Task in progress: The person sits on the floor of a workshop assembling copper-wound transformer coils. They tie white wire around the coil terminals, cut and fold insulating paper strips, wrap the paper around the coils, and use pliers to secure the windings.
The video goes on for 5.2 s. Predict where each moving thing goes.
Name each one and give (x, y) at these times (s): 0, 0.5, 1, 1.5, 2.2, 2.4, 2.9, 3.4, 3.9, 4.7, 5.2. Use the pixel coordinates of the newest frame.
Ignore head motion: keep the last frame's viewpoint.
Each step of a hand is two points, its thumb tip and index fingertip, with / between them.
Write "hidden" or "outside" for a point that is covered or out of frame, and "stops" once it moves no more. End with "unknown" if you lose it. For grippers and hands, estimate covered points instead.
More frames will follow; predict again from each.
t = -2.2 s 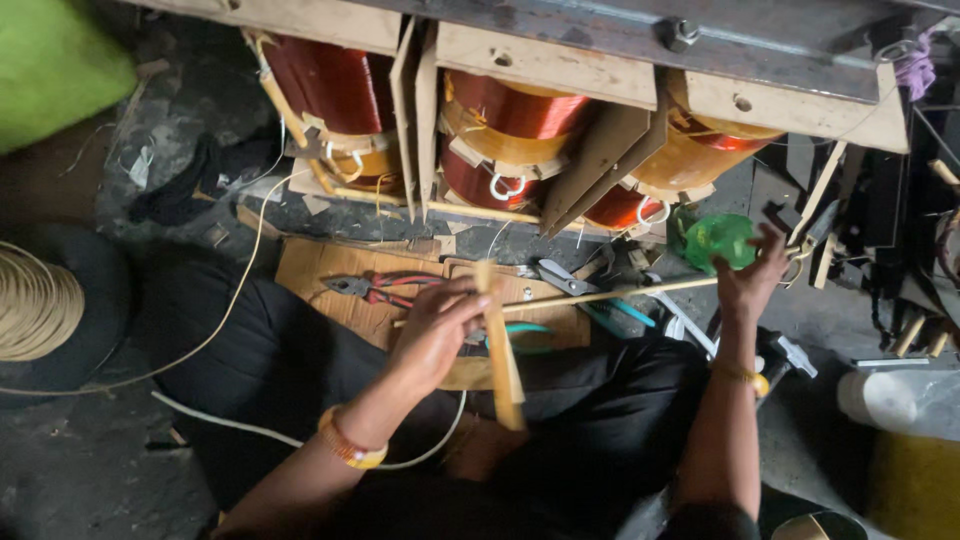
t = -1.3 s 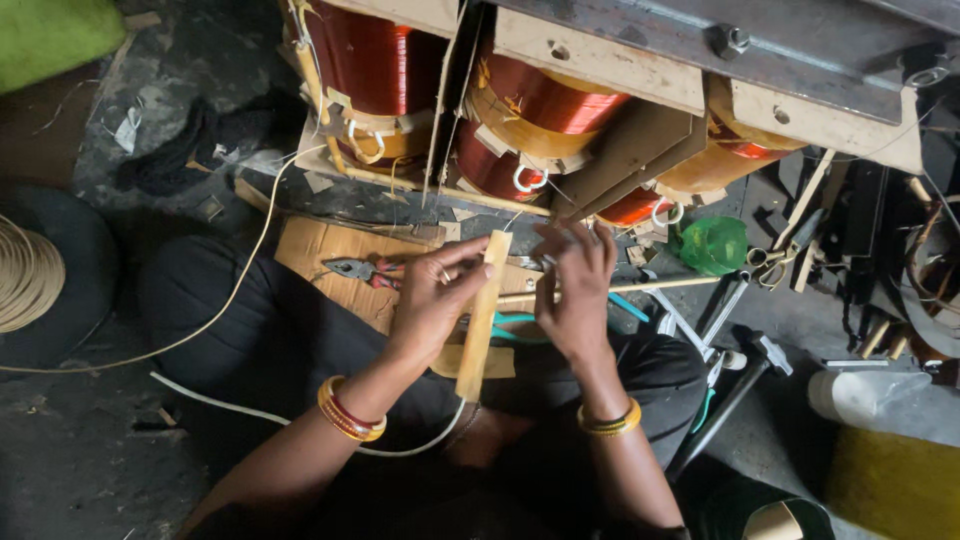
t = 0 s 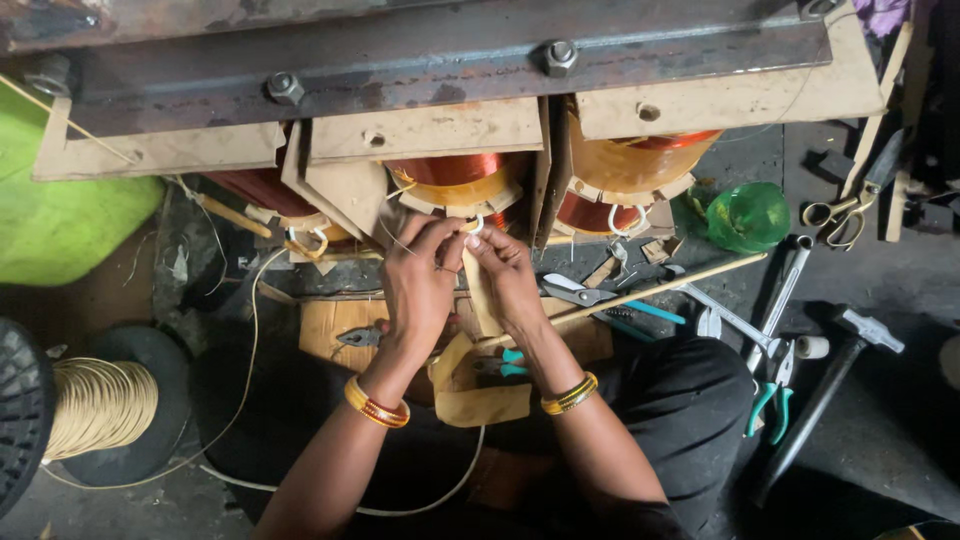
narrow tan insulating paper strip: (480, 288) (473, 244) (467, 238) (470, 236) (467, 233) (466, 232) (437, 203) (469, 209) (470, 218) (471, 256) (459, 262)
left hand: (462, 239)/(458, 222) (463, 233)/(454, 227) (444, 255)/(459, 244) (465, 244)/(456, 228) (477, 247)/(470, 241) (469, 249)/(459, 243) (466, 239)/(445, 234) (463, 248)/(456, 237) (468, 262)/(457, 248) (474, 265)/(475, 273) (460, 273)/(433, 253)
right hand: (467, 239)/(456, 237) (479, 235)/(474, 250) (473, 235)/(464, 236) (476, 245)/(470, 233) (475, 246)/(470, 233) (485, 241)/(468, 242) (482, 255)/(442, 236) (482, 250)/(450, 230) (491, 249)/(470, 234) stops

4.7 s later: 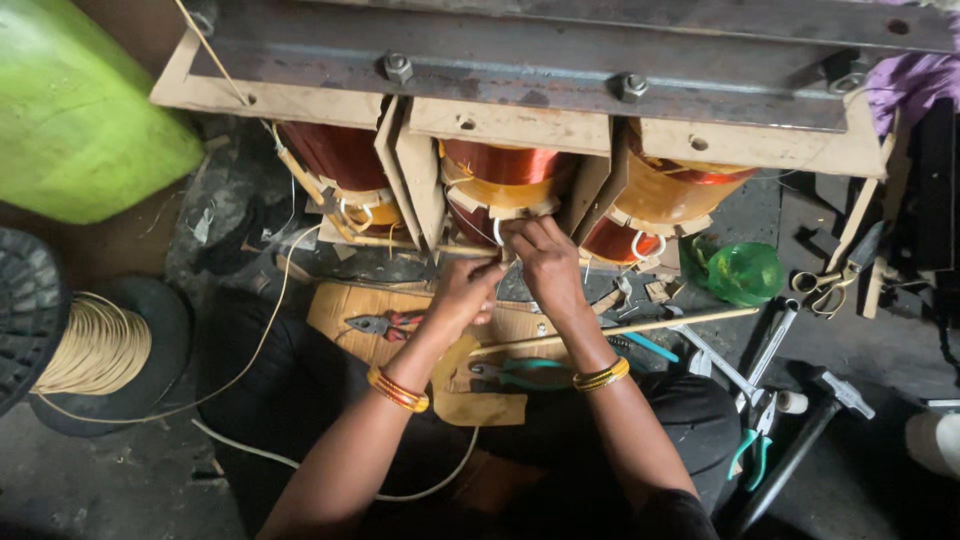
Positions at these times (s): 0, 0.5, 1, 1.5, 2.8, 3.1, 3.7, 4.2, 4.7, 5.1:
narrow tan insulating paper strip: (504, 255) (494, 257) (512, 296) (500, 268) (491, 275) (494, 272) (506, 211) (512, 230) (493, 251) (505, 234)
left hand: (503, 266)/(501, 274) (493, 268)/(471, 246) (514, 268)/(507, 271) (491, 238)/(496, 237) (498, 265)/(490, 262) (502, 250)/(497, 258) (499, 233)/(497, 230) (489, 245)/(494, 225) (491, 241)/(486, 245) (498, 242)/(500, 234)
right hand: (525, 252)/(506, 232) (525, 251)/(509, 232) (524, 258)/(512, 234) (526, 251)/(510, 233) (512, 253)/(508, 236) (523, 262)/(516, 247) (513, 242)/(522, 237) (501, 249)/(499, 233) (508, 258)/(511, 244) (509, 249)/(512, 240)

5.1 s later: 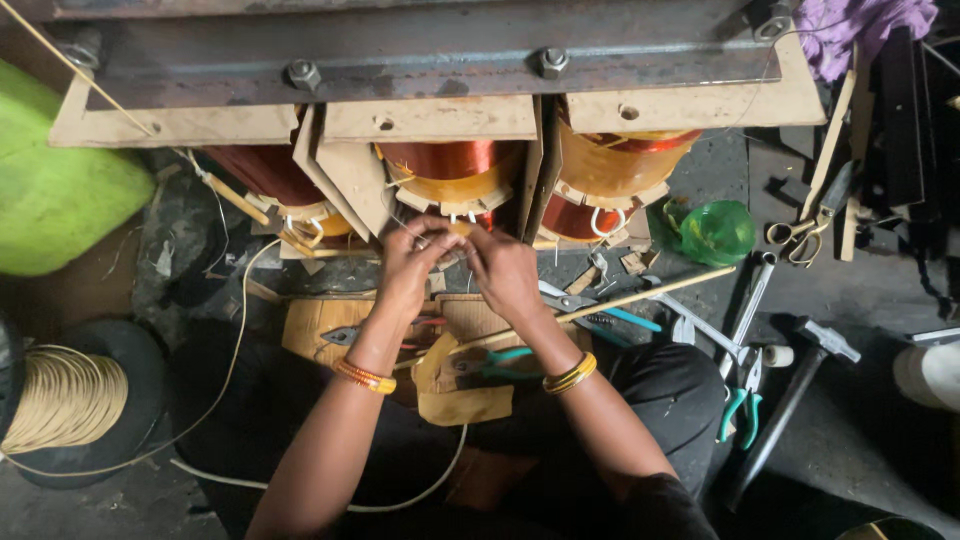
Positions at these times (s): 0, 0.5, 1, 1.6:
right hand: (465, 244)/(468, 234) (460, 249)/(466, 218) (457, 242)/(450, 243) (675, 234)/(706, 203)

